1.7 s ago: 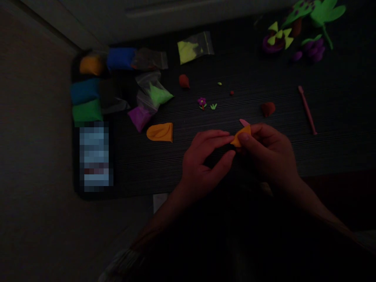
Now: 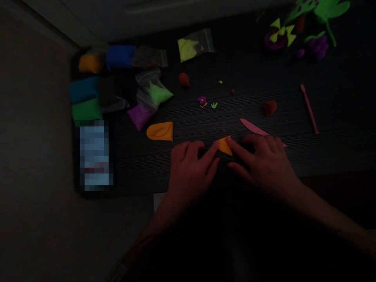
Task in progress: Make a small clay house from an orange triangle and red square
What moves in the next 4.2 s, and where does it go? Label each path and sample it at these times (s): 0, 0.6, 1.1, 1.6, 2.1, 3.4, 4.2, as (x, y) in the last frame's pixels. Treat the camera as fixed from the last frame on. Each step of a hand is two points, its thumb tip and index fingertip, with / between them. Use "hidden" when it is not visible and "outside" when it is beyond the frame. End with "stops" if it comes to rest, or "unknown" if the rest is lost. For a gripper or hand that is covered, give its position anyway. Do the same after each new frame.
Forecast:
pink plastic clay knife: (261, 132) (261, 132) (261, 132) (261, 132) (259, 136) (236, 156) (233, 153)
left hand: (215, 161)/(217, 142) (212, 156)/(213, 138) (219, 158)/(217, 150) (218, 157)/(228, 146) (222, 150)/(222, 144) (232, 176)/(228, 144) (231, 177)/(227, 145)
right hand: (232, 164)/(229, 139) (233, 163)/(230, 139) (235, 157)/(231, 144) (249, 148)/(248, 133) (256, 139)/(258, 134) (237, 160)/(231, 149) (237, 159)/(230, 149)

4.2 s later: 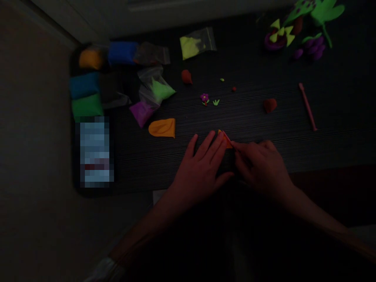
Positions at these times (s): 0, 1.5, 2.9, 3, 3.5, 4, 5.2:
pink plastic clay knife: (236, 149) (236, 144) (244, 149) (238, 150) (238, 151) (246, 147) (262, 139)
left hand: (233, 173)/(229, 142) (234, 174)/(226, 140) (235, 178)/(232, 148) (234, 179)/(232, 148) (234, 179)/(232, 148) (217, 163)/(222, 143) (219, 143)/(233, 134)
right hand: (239, 155)/(231, 145) (239, 150)/(232, 140) (243, 158)/(237, 146) (242, 159)/(236, 147) (240, 159)/(235, 147) (246, 153)/(243, 140) (261, 147)/(258, 132)

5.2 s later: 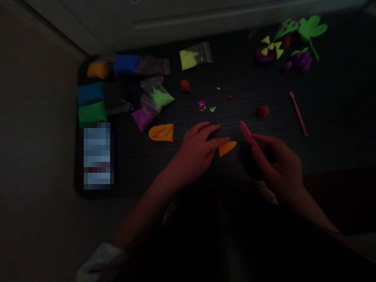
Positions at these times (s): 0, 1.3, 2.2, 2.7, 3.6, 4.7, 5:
pink plastic clay knife: (254, 144) (239, 142) (239, 147) (238, 147) (237, 148) (236, 147) (241, 147)
left hand: (215, 147)/(228, 139) (219, 156)/(218, 149) (214, 158)/(219, 148) (218, 152)/(218, 150) (217, 152)/(215, 149) (214, 155)/(219, 145) (219, 157)/(223, 144)
right hand: (254, 152)/(252, 138) (245, 131)/(248, 138) (249, 142)/(250, 147) (244, 143)/(250, 147) (241, 144)/(250, 145) (240, 145)/(249, 146) (247, 145)/(251, 147)

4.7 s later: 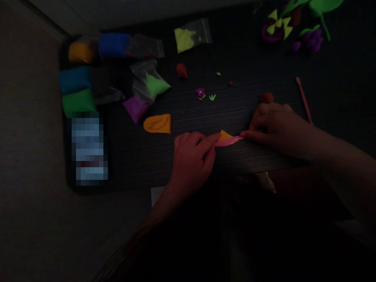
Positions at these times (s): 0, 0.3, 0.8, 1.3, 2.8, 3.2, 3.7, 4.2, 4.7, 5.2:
pink plastic clay knife: (237, 139) (242, 138) (241, 139) (245, 149) (239, 152) (240, 145) (239, 143) (240, 146) (241, 147) (238, 143)
left hand: (214, 146)/(219, 136) (220, 148)/(223, 135) (216, 148)/(222, 136) (211, 146)/(224, 135) (212, 146)/(224, 136) (208, 152)/(220, 141) (207, 156)/(220, 143) (224, 163)/(226, 134) unknown
right hand: (242, 136)/(251, 137) (249, 136)/(253, 138) (250, 136)/(256, 136) (265, 158)/(254, 150) (253, 158)/(247, 154) (250, 152)/(246, 145) (246, 147)/(244, 143) stops

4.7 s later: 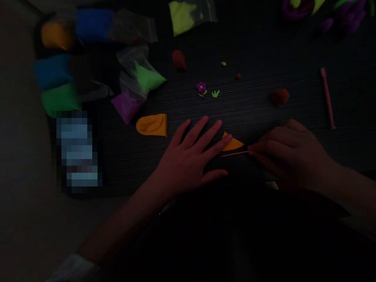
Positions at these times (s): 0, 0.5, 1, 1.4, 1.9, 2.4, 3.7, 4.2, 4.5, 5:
pink plastic clay knife: (247, 152) (244, 148) (247, 148) (255, 148) (254, 135) (248, 147) (269, 138) (262, 134) (253, 139) (253, 138)
right hand: (253, 156)/(252, 151) (252, 155)/(252, 151) (256, 153)/(254, 148) (261, 152)/(258, 147) (263, 146)/(258, 136) (255, 160)/(249, 147) (273, 150)/(267, 140) (267, 145)/(261, 134) (257, 150)/(252, 136) (257, 150)/(249, 135)

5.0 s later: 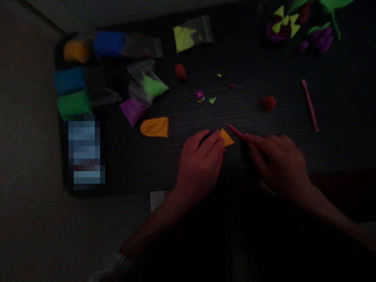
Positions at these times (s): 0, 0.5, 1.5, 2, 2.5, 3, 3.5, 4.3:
orange clay triangle: (224, 139) (225, 138) (224, 139) (224, 151) stops
pink plastic clay knife: (246, 139) (241, 141) (237, 145) (253, 146) (252, 154) (239, 158) (240, 160) (236, 159)
left hand: (221, 153)/(225, 139) (221, 153)/(225, 140) (221, 154)/(227, 143) (213, 156)/(218, 142) (216, 157)/(213, 148) (212, 166)/(225, 149) (217, 175)/(224, 149) (218, 173)/(224, 150)
right hand: (250, 150)/(242, 137) (247, 150)/(239, 137) (241, 155)/(234, 142) (263, 151)/(257, 146) (262, 159)/(259, 153) (247, 162)/(243, 156) (246, 164)/(242, 161) (244, 166)/(237, 161)

